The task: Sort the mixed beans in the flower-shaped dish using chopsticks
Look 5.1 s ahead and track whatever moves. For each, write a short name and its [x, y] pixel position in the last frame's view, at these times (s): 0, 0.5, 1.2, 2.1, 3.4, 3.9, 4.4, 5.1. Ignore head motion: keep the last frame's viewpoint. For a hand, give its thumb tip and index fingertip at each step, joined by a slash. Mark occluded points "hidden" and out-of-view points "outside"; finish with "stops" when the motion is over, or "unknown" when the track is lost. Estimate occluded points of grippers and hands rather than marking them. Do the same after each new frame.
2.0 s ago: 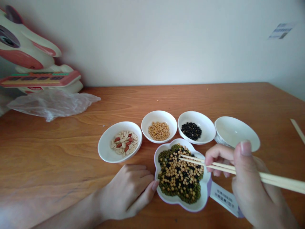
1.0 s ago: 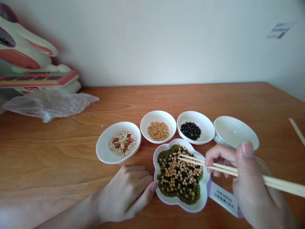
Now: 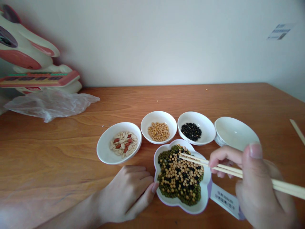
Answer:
pair of light wooden chopsticks: [242, 174] [236, 172] hidden [236, 170] [265, 175] [256, 169] [236, 176] [232, 173]
right hand: [251, 151]/[213, 172] [287, 167]/[206, 161] unknown

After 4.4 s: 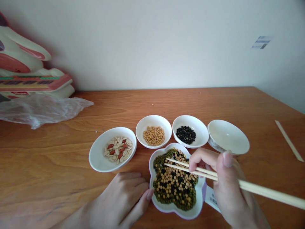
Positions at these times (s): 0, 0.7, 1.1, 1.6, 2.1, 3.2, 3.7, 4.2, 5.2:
pair of light wooden chopsticks: [225, 179] [221, 177] [220, 178] [221, 177] [225, 178] [215, 177] [215, 176] [220, 179] [214, 178]
right hand: [224, 156]/[195, 180] [217, 152]/[195, 177] [216, 155]/[193, 179] [218, 151]/[195, 179] [268, 168]/[204, 176] [212, 152]/[190, 178] [211, 151]/[190, 179] [228, 159]/[195, 179] [221, 156]/[191, 179]

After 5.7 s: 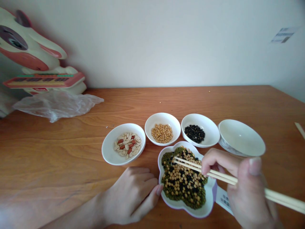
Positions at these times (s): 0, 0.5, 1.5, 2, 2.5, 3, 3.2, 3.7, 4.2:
pair of light wooden chopsticks: [235, 181] [233, 179] [233, 180] [233, 178] [239, 179] [243, 176] stops
right hand: [249, 162]/[208, 181] [231, 154]/[205, 179] [223, 154]/[206, 179] [225, 152]/[206, 177] [304, 178]/[219, 178] unknown

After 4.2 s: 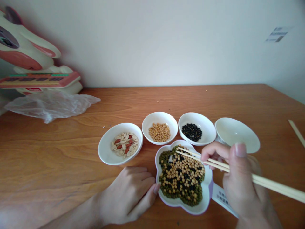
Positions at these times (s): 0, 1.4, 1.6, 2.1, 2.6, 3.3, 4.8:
right hand: [238, 146]/[205, 167] [237, 148]/[206, 168] [232, 146]/[204, 167] [230, 146]/[205, 167] [229, 143]/[204, 166] [231, 144]/[204, 168] [232, 145]/[204, 169]

